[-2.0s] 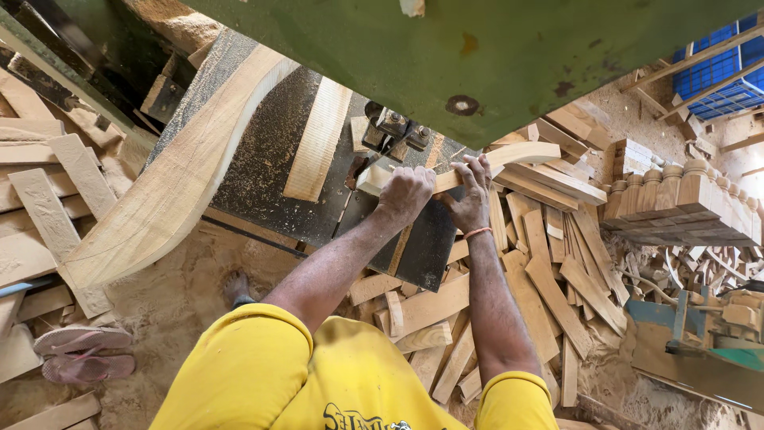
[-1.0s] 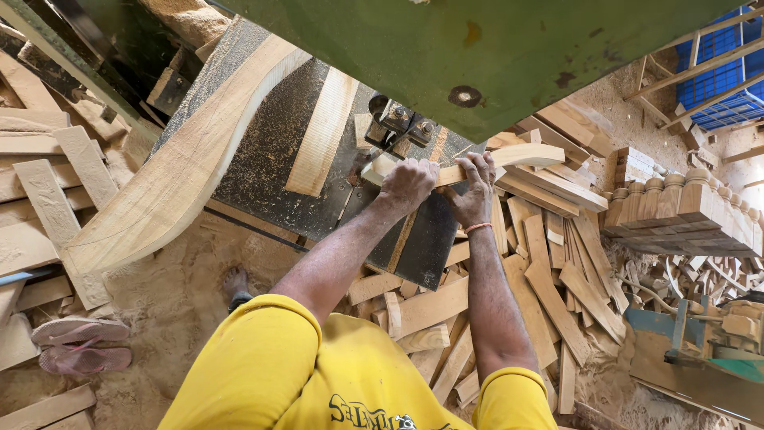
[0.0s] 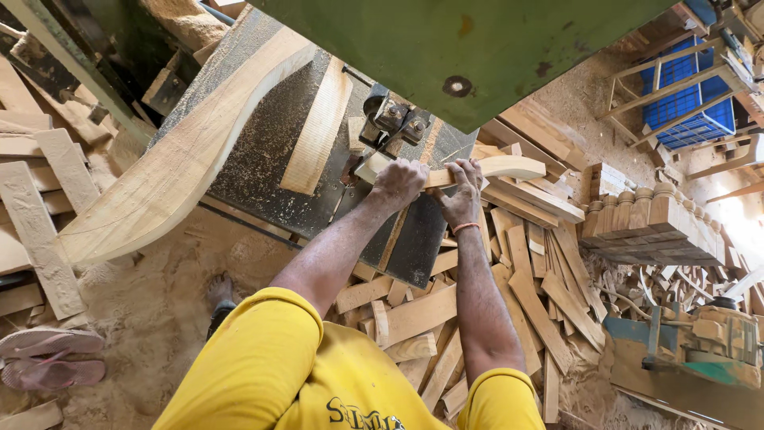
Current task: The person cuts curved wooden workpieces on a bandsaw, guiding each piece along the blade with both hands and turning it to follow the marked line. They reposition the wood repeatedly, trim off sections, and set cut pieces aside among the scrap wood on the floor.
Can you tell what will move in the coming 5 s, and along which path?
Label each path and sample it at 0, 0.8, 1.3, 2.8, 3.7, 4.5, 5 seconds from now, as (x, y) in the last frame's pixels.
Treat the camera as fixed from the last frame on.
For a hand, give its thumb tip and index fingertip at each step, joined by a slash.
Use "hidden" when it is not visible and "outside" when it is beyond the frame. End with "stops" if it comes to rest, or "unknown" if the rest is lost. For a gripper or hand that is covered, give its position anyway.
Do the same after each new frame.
slender curved wooden leg: (454, 174) (452, 179) (450, 180) outside hidden hidden hidden
wide S-curved wooden workpiece: (187, 155) (187, 155) (187, 155) (187, 155) (187, 155) (244, 231) (318, 358)
left hand: (418, 177)/(414, 171) (415, 179)/(408, 178) (418, 185)/(411, 179) (238, 361)/(242, 342) (232, 326)/(225, 306) (228, 286)/(237, 257) (326, 340)/(330, 327)
right hand: (428, 192)/(448, 168) (424, 197)/(443, 172) (430, 194)/(444, 173) outside (293, 414)/(303, 409) (280, 342)/(290, 315) outside

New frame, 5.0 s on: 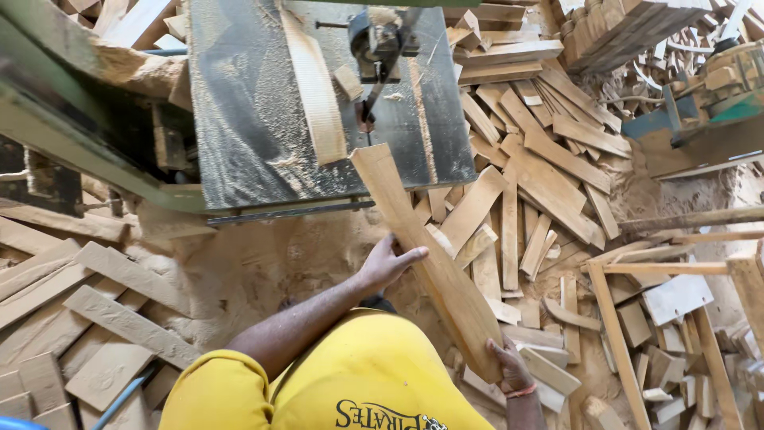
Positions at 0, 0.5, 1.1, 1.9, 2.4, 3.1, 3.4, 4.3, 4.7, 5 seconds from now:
wide S-curved wooden workpiece: (427, 260) (466, 178) (454, 112) (452, 101) (449, 103) (449, 98) (446, 91) (466, 122) (472, 182) (451, 223)
left hand: (421, 249)/(415, 243) (439, 188)/(431, 164) (422, 123)/(420, 118) (416, 112)/(416, 107) (414, 113)/(413, 107) (418, 110)/(414, 99) (418, 110)/(411, 97) (441, 143)/(431, 110) (439, 176)/(432, 162) (443, 230)/(427, 200)
right hand: (490, 341)/(482, 324) (564, 183)/(545, 181) (448, 135)/(456, 97) (446, 120)/(453, 89) (441, 126)/(451, 92) (438, 121)/(450, 87) (437, 113)/(447, 79) (447, 140)/(468, 112) (558, 211)/(537, 201) (498, 295)/(489, 279)

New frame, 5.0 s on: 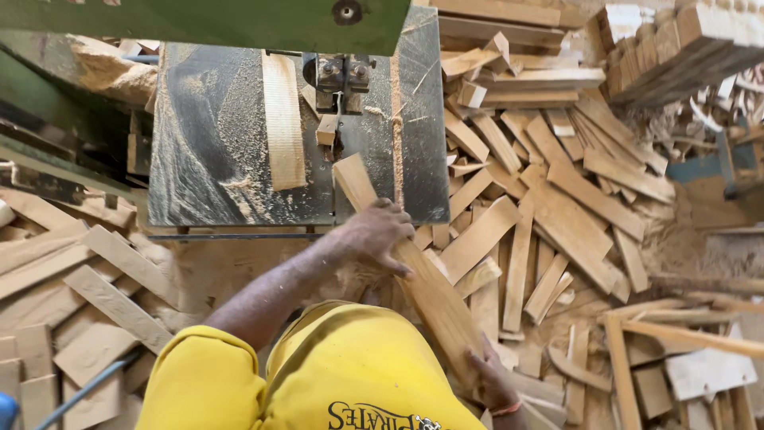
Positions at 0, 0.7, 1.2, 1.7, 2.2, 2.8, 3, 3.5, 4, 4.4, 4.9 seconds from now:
wide S-curved wooden workpiece: (414, 269) (387, 265) (384, 268) (382, 263) (381, 260) (381, 254) (379, 252) (378, 244) (378, 245) (373, 236) (370, 232)
left hand: (408, 274)/(399, 237) (409, 236)/(384, 232) (403, 235)/(379, 233) (404, 229)/(379, 230) (400, 226)/(378, 228) (397, 218)/(377, 220) (397, 216)/(374, 217) (410, 265)/(388, 245) (405, 259)/(386, 243) (403, 253)/(383, 241) (398, 249)/(386, 234)
right hand: (471, 348)/(468, 326) (431, 351)/(427, 334) (429, 354)/(424, 337) (429, 349)/(425, 335) (428, 345)/(425, 329) (425, 336)/(419, 323) (421, 335)/(420, 321) (414, 328)/(410, 314) (410, 324)/(406, 313) (403, 319)/(400, 308) (396, 317)/(393, 307)

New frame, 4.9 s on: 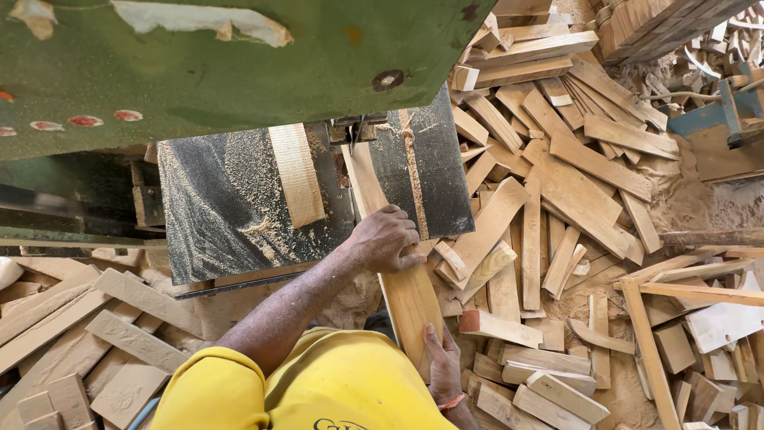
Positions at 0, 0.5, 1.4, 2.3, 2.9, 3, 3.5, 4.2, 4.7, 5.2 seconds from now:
wide S-curved wooden workpiece: (392, 245) (387, 241) (383, 233) (377, 220) (373, 213) (373, 212) (370, 203) (371, 209) (368, 206) (366, 202)
left hand: (425, 261)/(409, 245) (420, 255)/(402, 243) (424, 298)/(415, 267) (415, 288)/(408, 258) (409, 278)/(405, 251) (409, 277)/(405, 249) (402, 271)/(400, 242) (349, 350)/(337, 271) (355, 326)/(342, 265) (352, 321)/(339, 260)
right hand: (430, 326)/(423, 315) (424, 321)/(415, 313) (414, 313)/(409, 300) (406, 303)/(403, 288) (399, 296)/(397, 283) (398, 295)/(397, 281) (391, 289)/(393, 274) (382, 276)/(381, 264) (377, 268)/(380, 255) (374, 261)/(378, 247)

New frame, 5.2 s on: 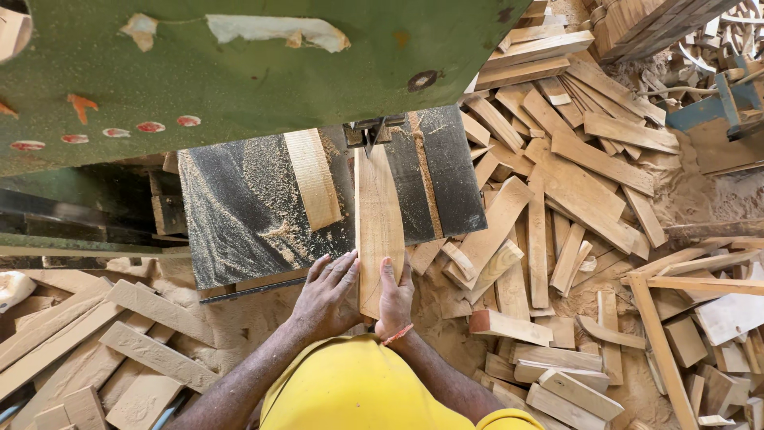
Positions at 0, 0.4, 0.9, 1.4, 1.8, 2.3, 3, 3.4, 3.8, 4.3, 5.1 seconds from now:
wide S-curved wooden workpiece: (378, 203) (377, 202) (377, 200) (376, 200) (373, 198) (371, 196) (369, 194) (371, 188) (371, 179) (369, 174) (368, 168)
left hand: (369, 321)/(354, 261) (368, 316)/(352, 257) (364, 306)/(351, 250) (359, 303)/(350, 253) (355, 299)/(348, 248) (357, 293)/(347, 241) (358, 280)/(346, 229) (358, 273)/(346, 222) (360, 267)/(348, 215) (362, 257)/(347, 209) (364, 247)/(346, 199)
right hand: (389, 260)/(391, 247) (387, 255)/(390, 241) (351, 288)/(411, 247) (351, 279)/(407, 240) (350, 275)/(404, 235) (352, 268)/(403, 227) (353, 255)/(402, 214) (352, 247)/(402, 205) (352, 240)/(401, 198) (353, 230)/(401, 190) (357, 220)/(399, 177)

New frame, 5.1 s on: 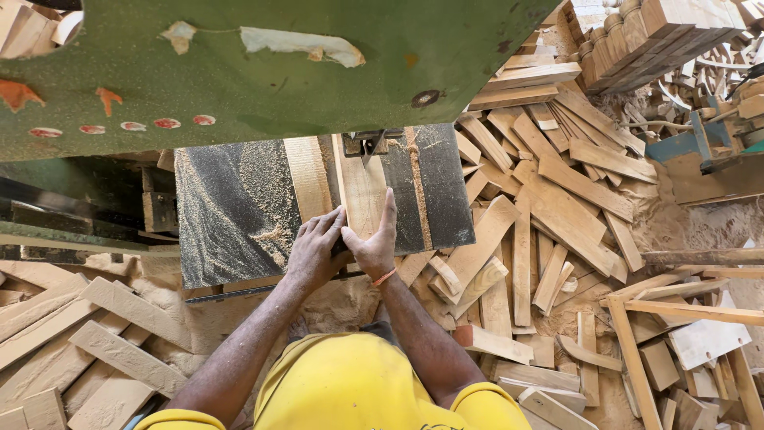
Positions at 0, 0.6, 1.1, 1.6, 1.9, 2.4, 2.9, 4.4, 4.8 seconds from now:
wide S-curved wooden workpiece: (362, 179) (360, 176) (357, 172) (356, 169) (356, 167) (352, 165) (348, 163) (340, 161) (339, 159)
left hand: (353, 256)/(339, 208) (355, 252)/(338, 201) (354, 243)/(338, 197) (356, 237)/(337, 192) (355, 233)/(336, 190) (360, 228)/(336, 186) (359, 222)/(336, 181) (362, 216)/(335, 180) (363, 213)/(336, 177)
right hand: (348, 229)/(391, 190) (348, 221)/(391, 179) (347, 215)/(388, 172) (347, 210)/(387, 165) (345, 206)/(385, 161) (345, 201)/(384, 155) (346, 199)/(379, 154) (347, 199)/(376, 156) (346, 193)/(366, 160)

